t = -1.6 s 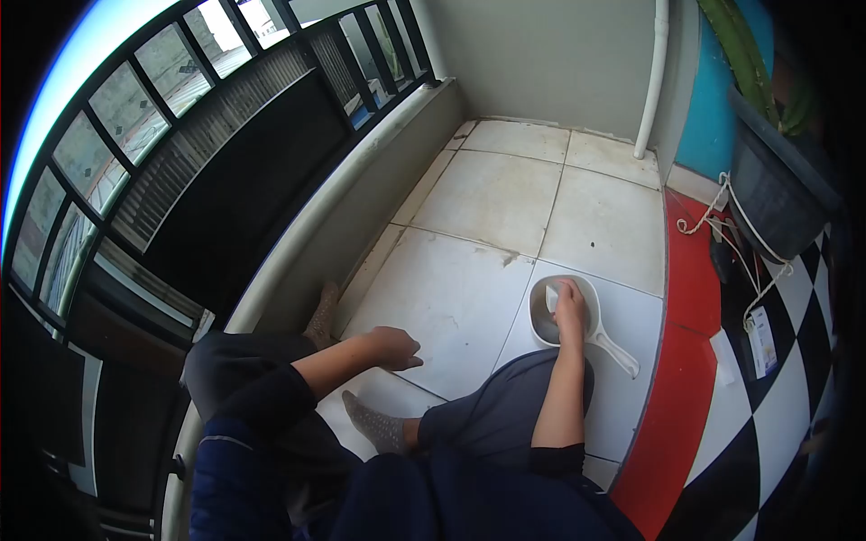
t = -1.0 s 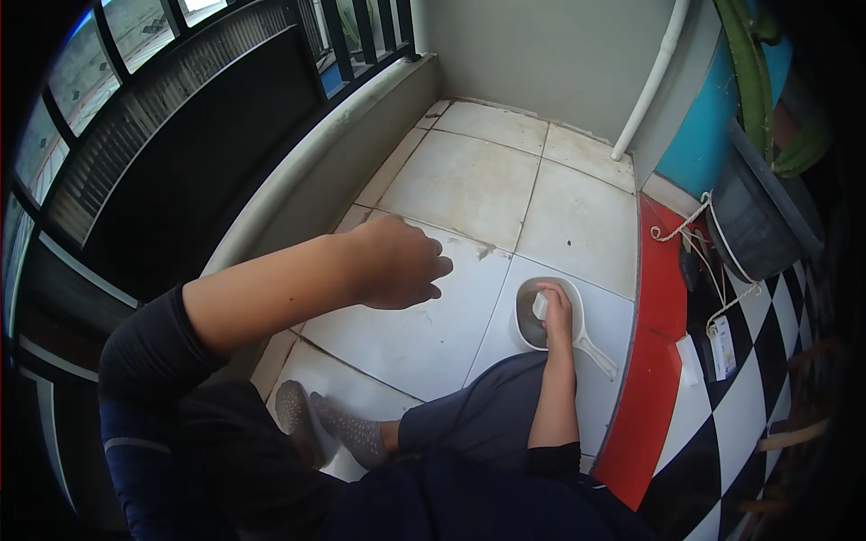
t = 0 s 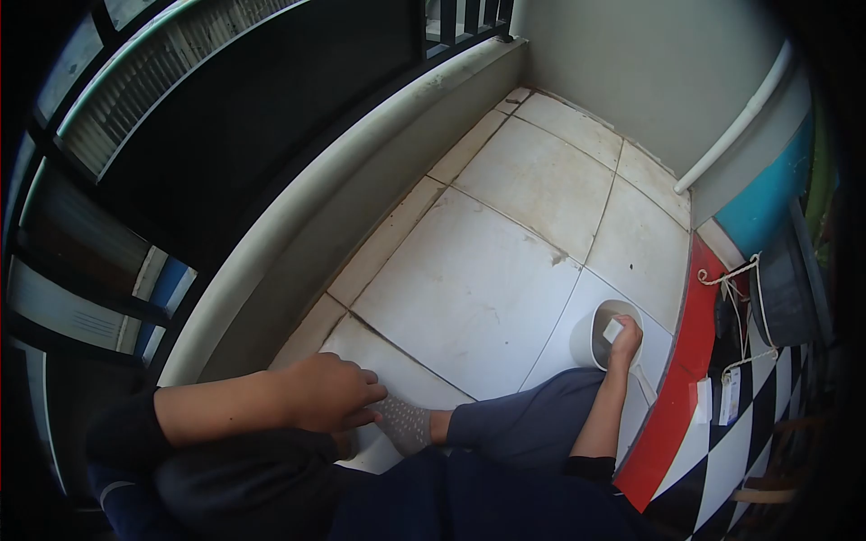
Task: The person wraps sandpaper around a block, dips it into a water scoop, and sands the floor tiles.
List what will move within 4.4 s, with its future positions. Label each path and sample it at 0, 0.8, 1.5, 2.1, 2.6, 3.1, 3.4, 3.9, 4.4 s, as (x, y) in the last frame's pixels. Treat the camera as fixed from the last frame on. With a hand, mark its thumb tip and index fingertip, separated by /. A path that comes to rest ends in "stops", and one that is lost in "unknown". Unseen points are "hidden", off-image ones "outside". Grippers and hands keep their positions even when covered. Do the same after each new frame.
white block with grey sandpaper: (613, 330) (497, 310) (492, 291) (396, 309) (360, 322) (368, 325) (364, 325) (354, 307) (355, 307)
left hand: (372, 417)/(371, 396) (379, 406)/(372, 390) (440, 346)/(429, 336) (396, 327)/(388, 293) (355, 338)/(351, 301) (373, 339)/(363, 309) (365, 344)/(355, 304) (355, 307)/(343, 297) (350, 299)/(338, 287)
right hand: (626, 315)/(615, 314) (495, 283)/(489, 301) (500, 287)/(489, 274) (408, 328)/(410, 288) (386, 344)/(385, 305) (386, 339)/(380, 289) (372, 348)/(369, 298) (391, 337)/(387, 331) (379, 353)/(370, 346)

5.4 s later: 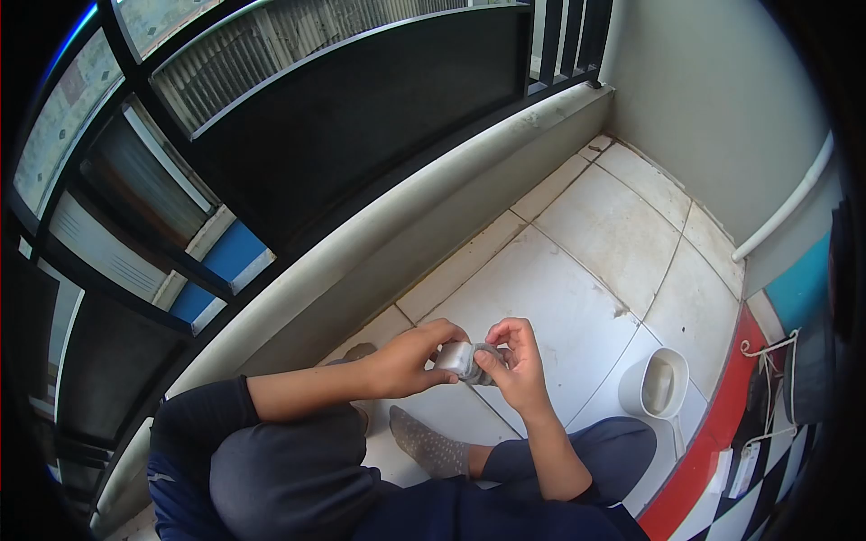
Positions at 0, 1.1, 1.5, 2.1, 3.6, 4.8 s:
white block with grey sandpaper: (465, 361) (468, 371) (506, 337) (477, 354) (453, 337) (509, 342)
left hand: (455, 379)/(462, 341) (441, 365)/(481, 348) (445, 370)/(476, 335) (408, 441)/(416, 433) (440, 426)/(433, 414) (442, 428)/(445, 419)
right hand: (480, 347)/(485, 339) (492, 353)/(455, 343) (507, 346)/(497, 321) (471, 362)/(481, 340) (447, 344)/(443, 324) (505, 353)/(499, 336)

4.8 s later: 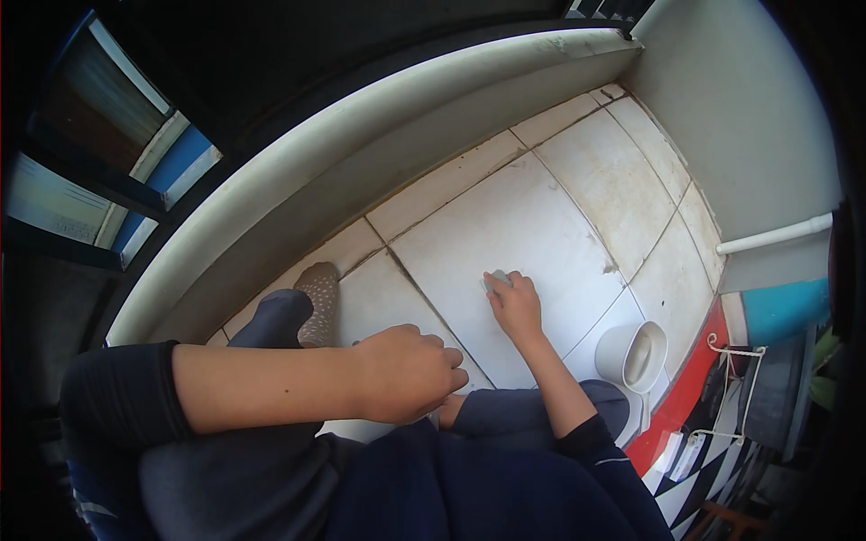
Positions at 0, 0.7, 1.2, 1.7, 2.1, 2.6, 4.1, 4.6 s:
white block with grey sandpaper: (497, 281) (498, 277) (495, 287) (499, 290) (496, 318) (505, 319) (514, 328) (527, 316)
left hand: (433, 398)/(435, 385) (445, 397)/(445, 386) (449, 406)/(442, 390) (450, 408)/(445, 391) (450, 409)/(443, 392) (453, 405)/(453, 390) stops
right hand: (491, 293)/(486, 272) (494, 287)/(490, 276) (487, 295)/(484, 283) (490, 301)/(486, 290) (488, 330)/(486, 320) (498, 330)/(495, 315) (513, 337)/(515, 324) (534, 325)/(532, 313)

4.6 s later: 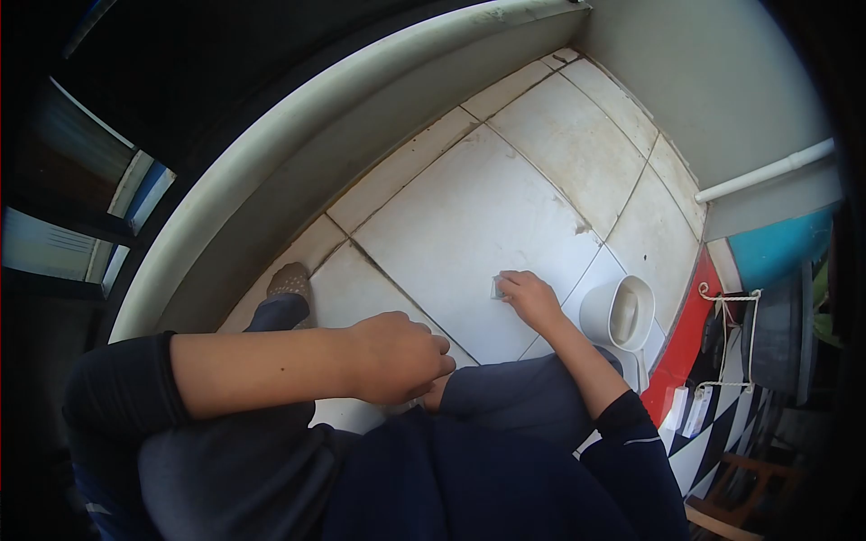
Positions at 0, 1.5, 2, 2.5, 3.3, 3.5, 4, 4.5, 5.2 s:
white block with grey sandpaper: (499, 287) (498, 289) (514, 264) (488, 282) (482, 270) (487, 258) (469, 283) (493, 281) (475, 322)
right hand: (508, 295)/(503, 283) (502, 299)/(496, 289) (516, 273)/(513, 260) (494, 290)/(487, 277) (483, 278)/(479, 264) (490, 264)/(487, 250) (476, 289)/(469, 276) (499, 287)/(493, 275) (480, 330)/(477, 323)

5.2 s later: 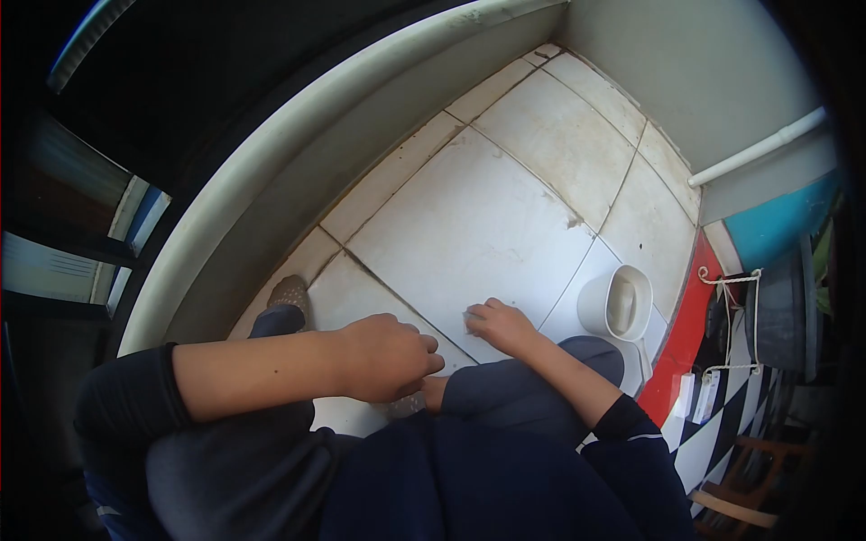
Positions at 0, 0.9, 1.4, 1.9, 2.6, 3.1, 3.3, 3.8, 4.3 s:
white block with grey sandpaper: (471, 322) (456, 325) (463, 328) (461, 328) (450, 318) (456, 320) (465, 332) (466, 331) (456, 326)
left hand: (415, 383)/(416, 368) (414, 380)/(408, 363) (411, 381)/(403, 364) (412, 380)/(405, 364) (410, 385)/(403, 367) (409, 384)/(402, 366) (413, 384)/(407, 364) (413, 386)/(405, 367) (401, 382)/(393, 365)
right hand: (476, 330)/(473, 323) (462, 331)/(457, 327) (468, 334)/(463, 329) (467, 336)/(460, 329) (456, 327)/(451, 321) (464, 328)/(458, 324) (471, 339)/(466, 334) (472, 339)/(466, 333) (464, 334)/(456, 327)

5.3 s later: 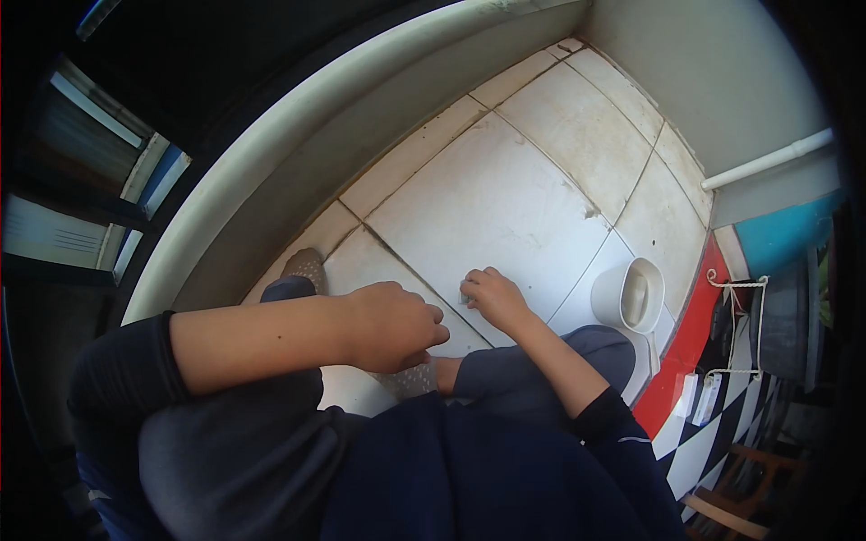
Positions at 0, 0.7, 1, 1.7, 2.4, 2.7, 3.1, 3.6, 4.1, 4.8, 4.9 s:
white block with grey sandpaper: (468, 291) (477, 304) (457, 286) (448, 283) (432, 266) (432, 264) (429, 266) (427, 268) (439, 281) (419, 259) (420, 262)
left hand: (420, 357)/(415, 339) (414, 360)/(408, 344) (406, 357)/(400, 338) (369, 358)/(366, 344) (388, 356)/(382, 342) (385, 360)/(378, 345) unknown
right hand: (473, 298)/(468, 292) (482, 311)/(477, 306) (460, 294)/(454, 286) (447, 296)/(438, 281) (433, 280)/(425, 263) (429, 277)/(423, 261) (428, 276)/(420, 263) (427, 276)/(420, 263) (439, 288)/(432, 277) (422, 267)/(413, 256) (423, 270)/(412, 258)

